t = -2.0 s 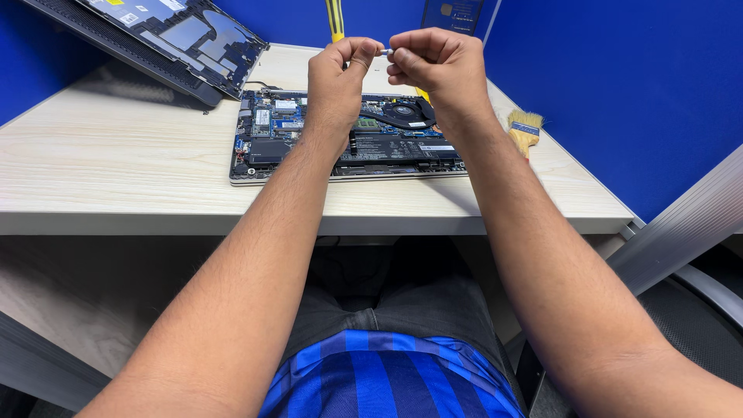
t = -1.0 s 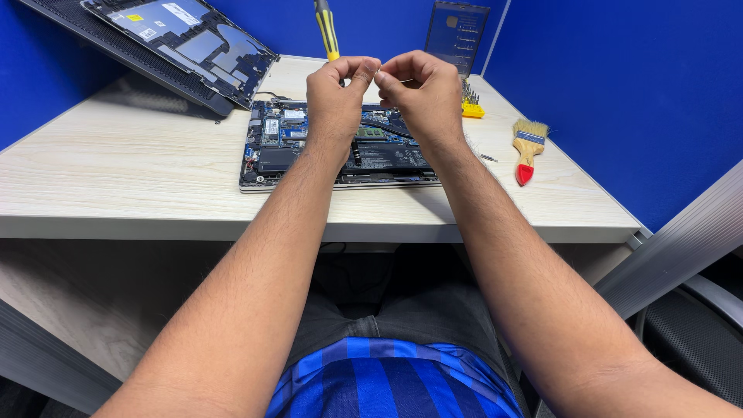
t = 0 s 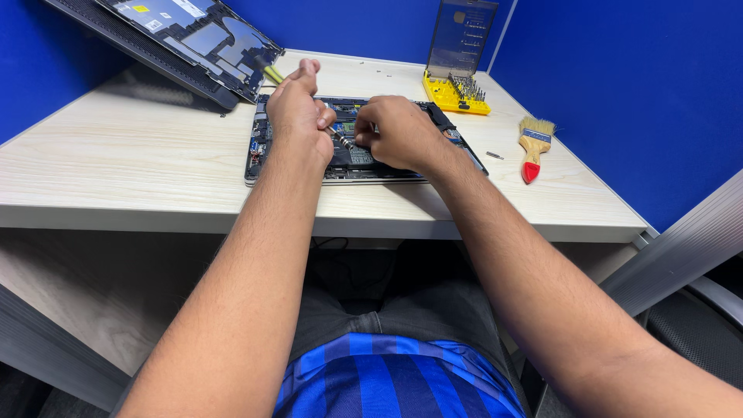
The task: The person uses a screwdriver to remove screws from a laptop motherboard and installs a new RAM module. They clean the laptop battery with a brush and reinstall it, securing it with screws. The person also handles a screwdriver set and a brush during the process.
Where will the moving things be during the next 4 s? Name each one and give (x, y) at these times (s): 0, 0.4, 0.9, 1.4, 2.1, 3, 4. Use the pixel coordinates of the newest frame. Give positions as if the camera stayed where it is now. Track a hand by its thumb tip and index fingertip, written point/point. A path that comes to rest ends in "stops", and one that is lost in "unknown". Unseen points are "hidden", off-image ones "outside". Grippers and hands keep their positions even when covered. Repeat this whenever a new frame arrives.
yellow and black screwdriver: (282, 84) (264, 99) (268, 79) (345, 95) (456, 89) (462, 53) (291, 32)
small metal screwdriver bit: (361, 107) (350, 124) (350, 128) (382, 161) (362, 89) (361, 80) (258, 133)
left hand: (300, 60)/(315, 66) (259, 60)/(275, 59) (278, 47)/(291, 47) (359, 59)/(369, 70) (345, 81)/(357, 89) (350, 73)/(358, 86) (236, 140)/(240, 126)
right hand: (362, 136)/(362, 134) (359, 127)/(357, 127) (353, 127)/(353, 125) (364, 122)/(362, 124) (406, 86)/(416, 82) (404, 61)/(409, 59) (261, 72)/(266, 83)

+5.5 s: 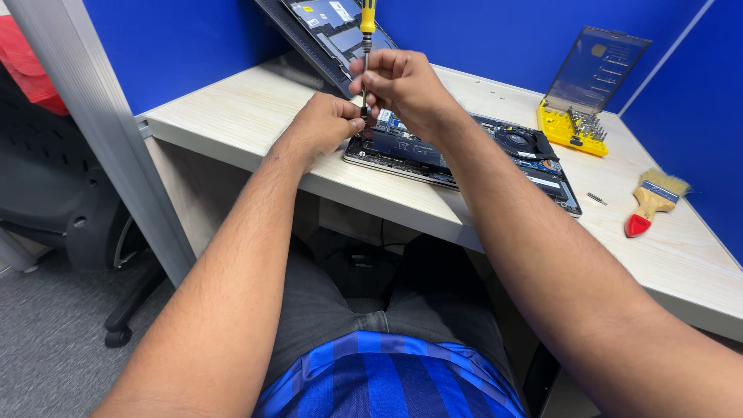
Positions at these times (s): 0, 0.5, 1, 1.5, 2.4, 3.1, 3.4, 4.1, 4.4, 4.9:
yellow and black screwdriver: (367, 42) (367, 44) (375, 43) (382, 42) (405, 33) (504, 65) (517, 82) (505, 81) (501, 82) (505, 77)
small metal screwdriver bit: (363, 124) hidden hidden hidden hidden (425, 99) (442, 111) (417, 77) stops
left hand: (361, 125)/(370, 127) (367, 120)/(368, 118) (368, 121)/(368, 115) (372, 126)/(366, 116) (353, 108)/(354, 97) (344, 105)/(331, 93) (347, 102)/(338, 101) (405, 79)/(410, 79) stops
right hand: (364, 72)/(355, 68) (353, 83)/(357, 74) (350, 86)/(372, 85) (366, 79)/(365, 80) (385, 69)/(386, 69) (467, 72)/(464, 73) (481, 86)/(478, 89) (485, 68)/(464, 76) (478, 70)/(461, 77) (479, 66)/(465, 77)

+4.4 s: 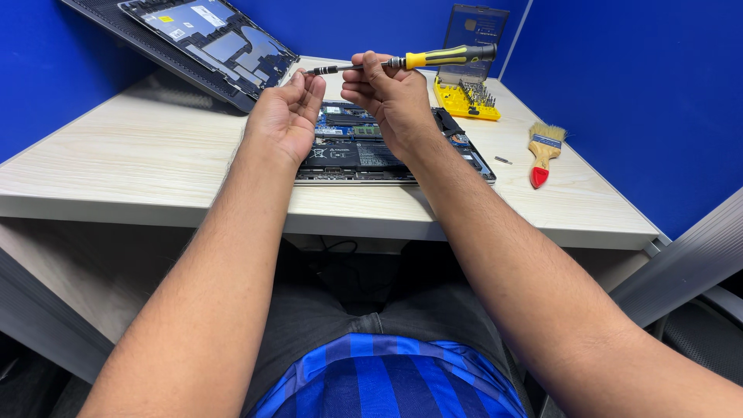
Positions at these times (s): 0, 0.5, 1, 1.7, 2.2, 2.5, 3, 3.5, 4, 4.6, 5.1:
yellow and black screwdriver: (396, 63) (398, 57) (458, 52) (518, 86) (510, 61) (493, 60) (488, 68) (479, 68) stops
small metal screwdriver bit: (308, 72) (307, 71) (427, 108) (486, 162) (471, 136) (462, 137) hidden hidden hidden hidden hidden
left hand: (299, 78)/(305, 76) (298, 79)/(305, 75) (381, 98)/(382, 94) (490, 158)/(486, 149) (474, 129)/(472, 119) (467, 126)/(468, 118) (464, 133)/(462, 123) (468, 133)/(464, 127) (467, 136)/(457, 134) (465, 128)/(461, 126) (460, 127)/(463, 128)
right hand: (370, 54)/(356, 63) (370, 50)/(360, 62) (435, 61)/(434, 90) (498, 98)/(501, 124) (488, 70)/(488, 97) (475, 69)/(477, 94) (472, 77)/(474, 102) (460, 84)/(473, 105) (466, 102)/(469, 99) (468, 94)/(472, 92) (469, 89)/(468, 84)

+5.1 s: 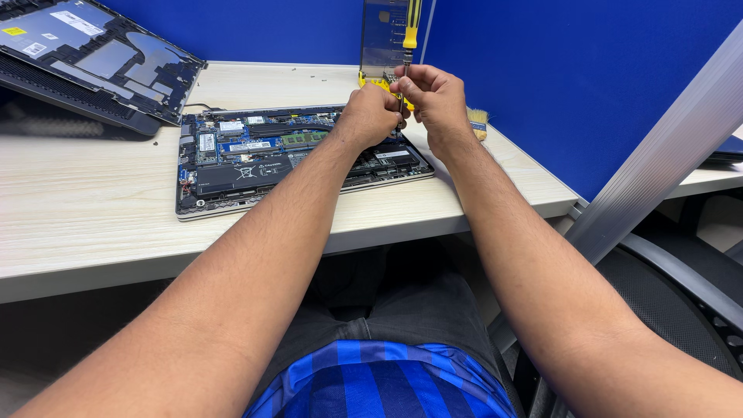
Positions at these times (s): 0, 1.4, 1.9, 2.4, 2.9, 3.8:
yellow and black screwdriver: (407, 57) (411, 55) (370, 23) (375, 34) (372, 30) (384, 40)
small metal screwdriver bit: hidden hidden hidden (305, 56) (298, 54) (298, 69)
tiny black screw: (154, 143) (154, 143) (154, 143) (154, 143) (203, 118) (288, 75)
left hand: (400, 119)/(402, 120) (405, 119)/(405, 119) (359, 85)/(364, 83) (152, 123)/(155, 115) (175, 138)/(166, 134) (289, 77)/(285, 78)
right hand: (401, 80)/(400, 74) (407, 56)/(400, 58) (359, 45)/(360, 51) (342, 38)/(340, 42) (338, 32)/(335, 37) (355, 34)/(345, 49)

